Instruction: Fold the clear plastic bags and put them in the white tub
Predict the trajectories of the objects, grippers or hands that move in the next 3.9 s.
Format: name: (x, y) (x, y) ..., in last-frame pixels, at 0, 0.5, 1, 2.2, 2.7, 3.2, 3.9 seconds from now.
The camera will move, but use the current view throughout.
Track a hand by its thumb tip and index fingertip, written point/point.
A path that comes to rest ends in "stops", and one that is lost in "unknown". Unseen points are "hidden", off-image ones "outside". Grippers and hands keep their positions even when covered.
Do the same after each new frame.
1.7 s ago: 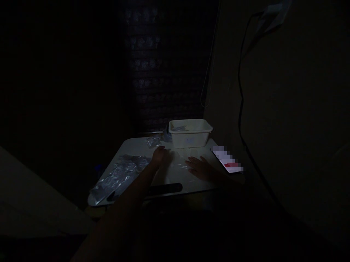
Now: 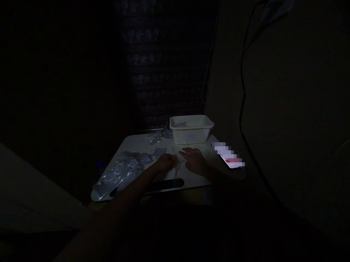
clear plastic bag: (183, 158) (186, 159) (189, 162) stops
left hand: (174, 163)/(175, 165) (186, 179)/(178, 175) (188, 190)/(184, 192) (190, 178)/(182, 164) (185, 174)/(182, 163) (187, 173)/(183, 163) (185, 191)/(190, 180)
right hand: (187, 163)/(179, 153) (189, 158)/(189, 159) (192, 154)/(190, 153) (212, 152)/(212, 152) unknown

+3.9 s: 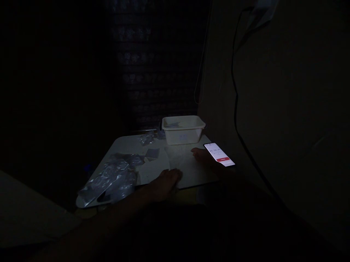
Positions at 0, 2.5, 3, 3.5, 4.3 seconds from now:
clear plastic bag: (182, 159) hidden (175, 159) stops

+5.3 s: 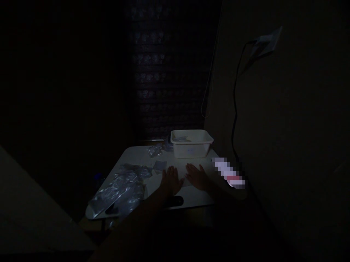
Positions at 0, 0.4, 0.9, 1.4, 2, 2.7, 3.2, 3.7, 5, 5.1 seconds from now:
clear plastic bag: (184, 175) (188, 172) (188, 171) (192, 170) (183, 169) (182, 173) (183, 172) (184, 175) (181, 178) (181, 178)
left hand: (183, 179)/(176, 169) (180, 176)/(178, 169) (193, 186)/(191, 188) (194, 183)/(191, 185) (173, 162)/(175, 162) (174, 168)/(175, 168) (173, 169)/(176, 166) (171, 172)/(174, 170) (183, 185)/(181, 173) (183, 185)/(181, 173)
right hand: (186, 175)/(184, 168) (197, 170)/(193, 166) (198, 168)/(195, 164) (199, 164)/(197, 161) (199, 156)/(191, 164) (195, 166)/(193, 166) (196, 169)/(193, 165) (197, 170)/(194, 167) unknown

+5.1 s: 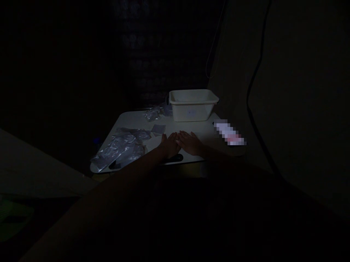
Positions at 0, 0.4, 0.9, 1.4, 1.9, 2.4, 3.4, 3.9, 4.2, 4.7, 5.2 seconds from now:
clear plastic bag: (179, 140) (179, 139) (183, 139) (186, 139) (187, 139) (184, 137) (178, 126) (181, 129) (182, 128) (182, 133) (185, 137)
right hand: (177, 142)/(177, 135) (178, 142)/(178, 135) (187, 139)/(186, 133) (194, 138)/(192, 132) (196, 135)/(196, 131) (192, 130)/(193, 131) (189, 118)/(186, 120) unknown

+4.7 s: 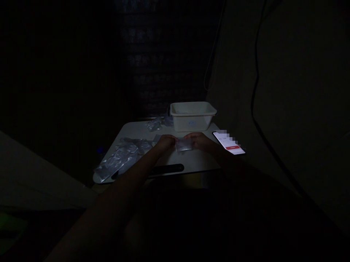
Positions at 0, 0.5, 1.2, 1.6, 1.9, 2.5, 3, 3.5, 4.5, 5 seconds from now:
clear plastic bag: (184, 143) (186, 147) (183, 152) (182, 152) (182, 152) (186, 150) (180, 147) (180, 142) (180, 139) (192, 111)
left hand: (174, 142)/(178, 141) (182, 146)/(182, 140) (185, 156)/(184, 145) (185, 156)/(184, 146) (185, 156)/(184, 146) (183, 146)/(181, 146) (178, 143)/(178, 143) (175, 139)/(174, 141) (175, 139)/(173, 141) (162, 118)/(163, 120)
right hand: (187, 140)/(185, 139) (191, 139)/(186, 139) (180, 151)/(181, 144) (180, 151)/(181, 144) (180, 151)/(181, 144) (188, 144)/(188, 144) (184, 140)/(182, 141) (182, 142)/(184, 141) (185, 139)/(187, 139) (198, 112)/(200, 115)

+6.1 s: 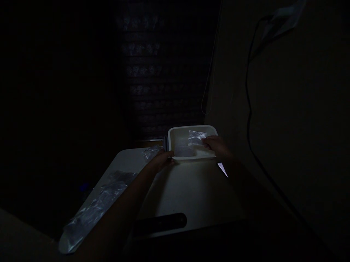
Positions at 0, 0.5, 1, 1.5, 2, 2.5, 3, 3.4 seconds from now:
clear plastic bag: (197, 138) (181, 151) (185, 154) stops
small folded clear plastic bag: hidden (184, 141) (184, 141) (182, 143) (185, 140) (198, 150) (198, 154) (197, 157)
right hand: (202, 140)/(205, 143) (187, 155)/(188, 157) (186, 146)/(184, 137) (183, 147)/(181, 142) (190, 140)/(189, 140) (205, 148)/(202, 149) unknown

